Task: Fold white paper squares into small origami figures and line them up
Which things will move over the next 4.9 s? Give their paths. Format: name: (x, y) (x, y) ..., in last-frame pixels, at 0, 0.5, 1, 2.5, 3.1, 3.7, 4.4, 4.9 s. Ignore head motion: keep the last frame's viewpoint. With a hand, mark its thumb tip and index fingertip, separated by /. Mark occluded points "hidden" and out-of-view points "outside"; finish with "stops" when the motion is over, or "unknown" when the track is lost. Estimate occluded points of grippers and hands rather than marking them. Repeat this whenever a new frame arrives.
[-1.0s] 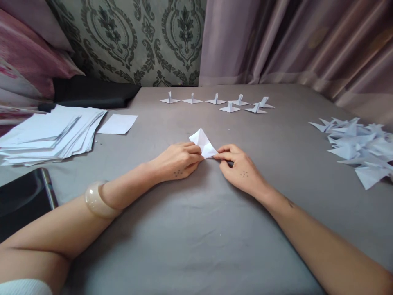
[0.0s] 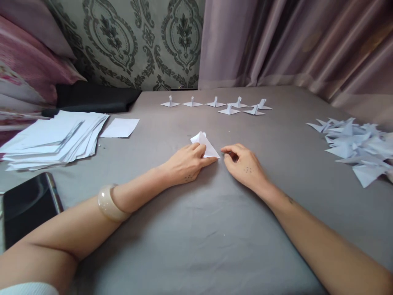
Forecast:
white folded origami paper: (205, 146) (207, 141) (210, 154) (208, 152) (209, 152) stops
left hand: (202, 162)/(216, 158) (202, 154)/(206, 148) (212, 167)/(205, 170) (209, 166)/(204, 165) (200, 157)/(207, 159) (209, 167)/(211, 167) (213, 172)/(220, 165) (212, 168)/(210, 166)
right hand: (227, 157)/(220, 152) (225, 153)/(216, 154) (224, 165)/(221, 167) (229, 169)/(214, 168) (227, 169)/(212, 165) (228, 170)/(212, 170) (245, 165)/(231, 167) (221, 160)/(222, 159)

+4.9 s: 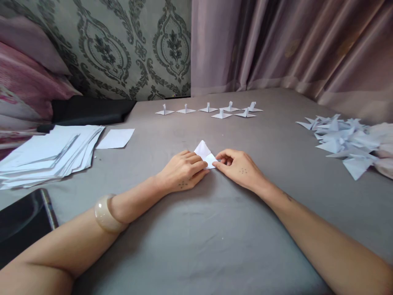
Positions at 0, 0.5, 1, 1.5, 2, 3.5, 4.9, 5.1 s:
white folded origami paper: (205, 155) (204, 143) (206, 155) (206, 153) (205, 153) (210, 154) (210, 146) (204, 144)
left hand: (207, 172)/(206, 169) (200, 157)/(200, 139) (207, 169)/(202, 170) (207, 162)/(203, 164) (192, 162)/(205, 153) (207, 172)/(215, 169) (199, 141)/(198, 145) (192, 142)/(191, 148)
right hand: (215, 163)/(216, 162) (221, 155)/(212, 155) (219, 166)/(218, 168) (220, 162)/(220, 164) (221, 170)/(207, 169) (239, 167)/(226, 173) (234, 136)/(229, 134) (231, 145)/(230, 141)

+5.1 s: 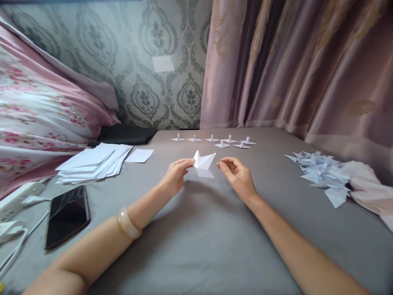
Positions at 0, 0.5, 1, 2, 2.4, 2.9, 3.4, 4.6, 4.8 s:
white folded origami paper: (204, 163) (204, 172) (206, 169) (207, 168) (207, 169) (207, 172) (205, 178) stops
left hand: (195, 160)/(194, 165) (198, 167)/(197, 170) (202, 172)/(201, 169) (202, 172)/(199, 166) (203, 174)/(201, 167) (204, 174)/(203, 172) (205, 176)/(203, 176) stops
right hand: (221, 164)/(222, 162) (210, 175)/(214, 174) (214, 173)/(212, 168) (212, 172)/(214, 167) (212, 172)/(213, 166) (209, 173)/(210, 171) (208, 176)/(208, 174) (207, 178)/(208, 174) (209, 175)/(208, 175)

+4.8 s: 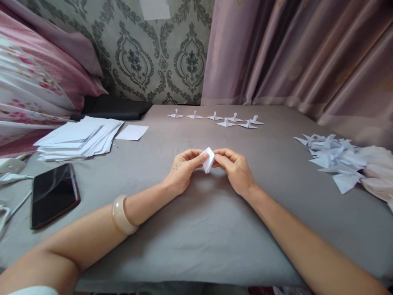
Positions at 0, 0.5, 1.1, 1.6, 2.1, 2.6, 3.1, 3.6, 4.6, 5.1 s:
white folded origami paper: (208, 160) (208, 162) (209, 166) (210, 152) (209, 161) (208, 161) (209, 157) (207, 164) (204, 167) (202, 157)
left hand: (209, 155)/(206, 157) (210, 157)/(208, 156) (216, 166)/(208, 165) (209, 157)/(203, 156) (212, 160)/(209, 159) (210, 158)/(208, 157) (209, 158)/(207, 156) (209, 158)/(208, 159) (208, 158)/(204, 155) (203, 149)/(203, 155)
right hand: (213, 156)/(211, 156) (212, 156)/(217, 154) (210, 159)/(212, 151) (209, 157)/(210, 155) (209, 161)/(208, 162) (208, 161)/(210, 163) (211, 159)/(214, 160) (211, 159)/(212, 159) (210, 158)/(211, 157) (197, 143)/(199, 148)

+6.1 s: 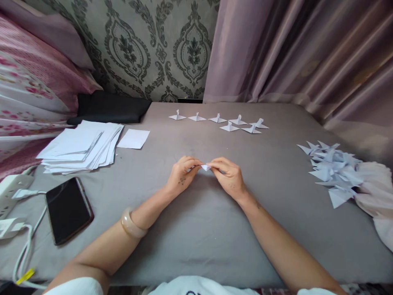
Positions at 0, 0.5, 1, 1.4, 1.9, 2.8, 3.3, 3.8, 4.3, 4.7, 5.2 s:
white folded origami paper: (206, 167) (204, 176) (205, 175) (205, 173) (204, 173) (204, 174) (204, 174) (207, 172) (207, 166) (201, 168) (202, 174)
left hand: (202, 166)/(204, 167) (198, 180)/(203, 174) (200, 171)/(200, 173) (201, 171)/(200, 173) (199, 171)/(199, 169) (196, 179)/(201, 178) (198, 171)/(199, 171) (204, 168)/(202, 169) (209, 172)/(205, 165) (198, 168)/(201, 168) (195, 181)/(203, 175)
right hand: (211, 167)/(206, 166) (212, 179)/(204, 174) (210, 170)/(207, 173) (208, 169)/(209, 173) (208, 170)/(210, 170) (207, 171)/(202, 170) (208, 170)/(203, 168) (209, 169)/(209, 158) (209, 168)/(213, 165) (210, 167)/(207, 160) (211, 179)/(203, 175)

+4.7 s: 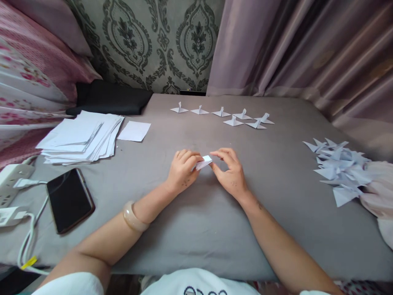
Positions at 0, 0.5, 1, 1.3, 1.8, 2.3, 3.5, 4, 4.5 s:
white folded origami paper: (204, 162) (204, 168) (204, 169) (204, 168) (204, 168) (205, 169) (204, 168) (204, 169) (202, 154)
left hand: (201, 163)/(203, 162) (197, 175)/(205, 170) (200, 166)/(200, 168) (200, 165)/(199, 168) (201, 165)/(198, 168) (201, 164)/(202, 165) (192, 172)/(202, 171) (199, 165)/(199, 166) (198, 160)/(195, 160)
right hand: (212, 162)/(210, 155) (213, 174)/(205, 169) (210, 167)/(209, 170) (209, 167)/(209, 171) (209, 166)/(210, 170) (211, 167)/(211, 166) (211, 175)/(202, 169) (217, 169)/(210, 165) (221, 162)/(217, 158)

